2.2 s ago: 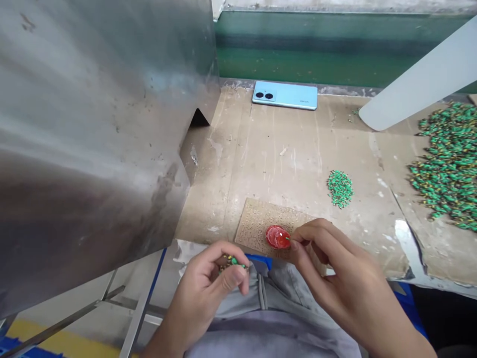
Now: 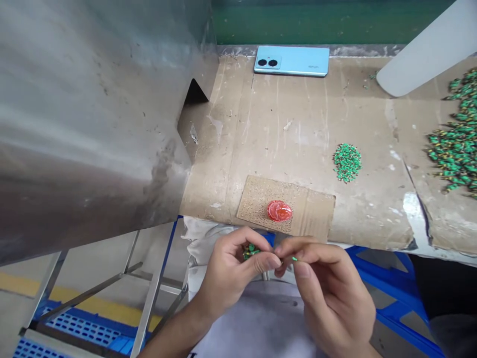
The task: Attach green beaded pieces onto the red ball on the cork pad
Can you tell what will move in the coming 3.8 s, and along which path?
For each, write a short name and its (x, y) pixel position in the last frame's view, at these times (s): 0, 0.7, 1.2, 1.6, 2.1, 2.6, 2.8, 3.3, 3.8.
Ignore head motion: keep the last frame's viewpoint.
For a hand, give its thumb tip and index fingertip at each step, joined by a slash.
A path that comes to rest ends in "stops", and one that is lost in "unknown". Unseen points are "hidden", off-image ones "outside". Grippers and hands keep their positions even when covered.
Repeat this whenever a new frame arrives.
handful of green and gold beaded pieces: (250, 252) (247, 256) (249, 258) (250, 271) (248, 271) (247, 270) (244, 268) (246, 272) (245, 278)
tiny green bead pin: (294, 259) (291, 264) (280, 266) (285, 273) (284, 279) (284, 283) (284, 280) (286, 279) (283, 276)
green and gold beaded piece: hidden (264, 253) (272, 264) (281, 278) (284, 283) (283, 284) (283, 280) (283, 279) (281, 276)
left hand: (291, 256)/(271, 260) (274, 256)/(266, 255) (283, 272)/(278, 266) (284, 284)/(283, 274) (291, 293)/(285, 283) (290, 291)/(283, 285) (290, 288)/(283, 284) (289, 284)/(287, 279) (274, 277)/(290, 275)
right hand: (298, 262)/(295, 268) (292, 261)/(292, 270) (282, 265)/(284, 275) (283, 267)/(289, 281) (282, 273)/(288, 287) (280, 275)/(287, 291) (284, 276)/(286, 292) (288, 283)/(283, 286) (300, 286)/(279, 285)

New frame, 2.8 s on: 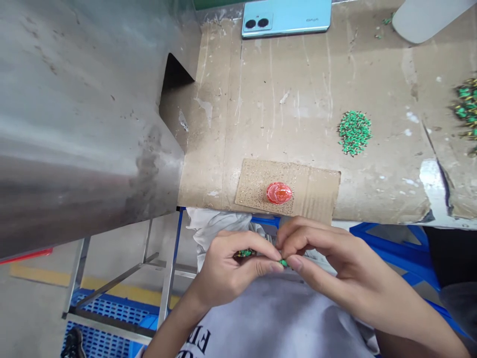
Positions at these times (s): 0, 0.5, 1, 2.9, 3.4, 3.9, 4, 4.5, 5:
handful of green and gold beaded pieces: (243, 254) (245, 257) (245, 263) (256, 253) (265, 251) (268, 245) (257, 251) (270, 250) (262, 252)
tiny green bead pin: (284, 263) (286, 262) (283, 258) (289, 250) outside hidden hidden hidden hidden
green and gold beaded piece: (282, 263) (283, 262) (281, 258) (287, 250) outside hidden hidden hidden hidden
left hand: (290, 270)/(284, 267) (289, 266)/(287, 261) (274, 260)/(290, 258) (279, 248)/(293, 255) (281, 255)/(290, 243) (274, 244)/(283, 241) (271, 250)/(284, 240) (280, 247)/(297, 241) (302, 244)/(310, 259)
right hand: (283, 258)/(286, 274) (288, 265)/(283, 269) (302, 267)/(279, 267) (305, 261)/(291, 262) outside (362, 153)/(351, 154) (360, 151)/(351, 156) (374, 167)/(374, 165) (320, 254)/(296, 262)

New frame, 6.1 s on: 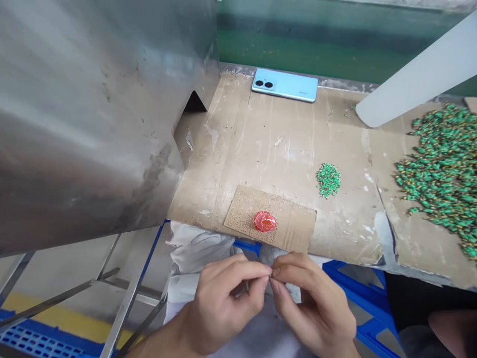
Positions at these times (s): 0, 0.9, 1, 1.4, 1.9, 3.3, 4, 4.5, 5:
handful of green and gold beaded pieces: hidden hidden hidden (223, 249) (217, 253) (229, 245) (221, 259) (219, 272) (220, 276)
tiny green bead pin: (271, 275) (264, 266) (263, 265) (274, 222) (270, 219) hidden (299, 246) (260, 274) (262, 281)
green and gold beaded piece: hidden hidden hidden hidden hidden hidden (243, 255) (256, 274) (261, 282)
left hand: (261, 270)/(273, 278) (252, 269)/(265, 272) (249, 266)/(261, 264) (235, 253)/(242, 238) (235, 256)/(239, 245) (233, 247)/(247, 236) (251, 260)/(250, 257) (271, 286)/(261, 277) (276, 285)/(264, 284)
right hand: (275, 275)/(270, 283) (267, 271)/(267, 287) (270, 261)/(271, 275) (280, 227)/(277, 233) (275, 224)/(274, 231) (286, 211)/(287, 222) (300, 246)/(301, 255) (264, 274)/(264, 284) (267, 278)/(268, 291)

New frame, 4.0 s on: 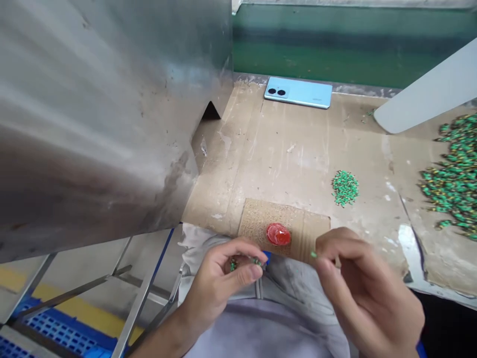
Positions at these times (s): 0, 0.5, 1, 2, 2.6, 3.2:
handful of green and gold beaded pieces: (235, 264) (233, 276) (234, 281) hidden hidden hidden
tiny green bead pin: (314, 256) (273, 282) (276, 289) (279, 304) (273, 306) (284, 294)
green and gold beaded piece: (256, 262) (270, 282) (275, 290) (275, 302) (271, 306) (280, 295)
left hand: (265, 267)/(263, 264) (285, 294)/(275, 284) (291, 295)/(278, 292) (288, 309)/(274, 310) (270, 310)/(274, 322) (272, 298)/(286, 289)
right hand: (316, 256)/(317, 264) (278, 282)/(278, 292) (281, 286)/(283, 300) (278, 309)/(275, 314) (273, 310)/(276, 320) (294, 301)/(287, 314)

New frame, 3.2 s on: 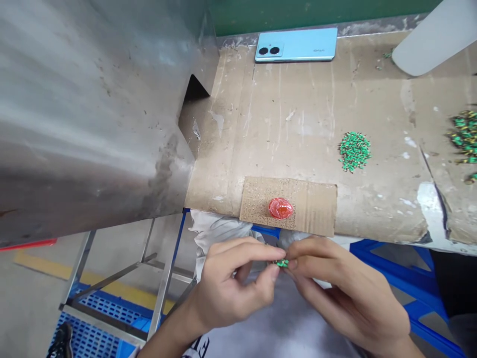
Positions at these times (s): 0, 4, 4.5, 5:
right hand: (297, 269)/(287, 280) (354, 173)/(344, 166) (367, 164)/(363, 168) (377, 185)/(369, 190)

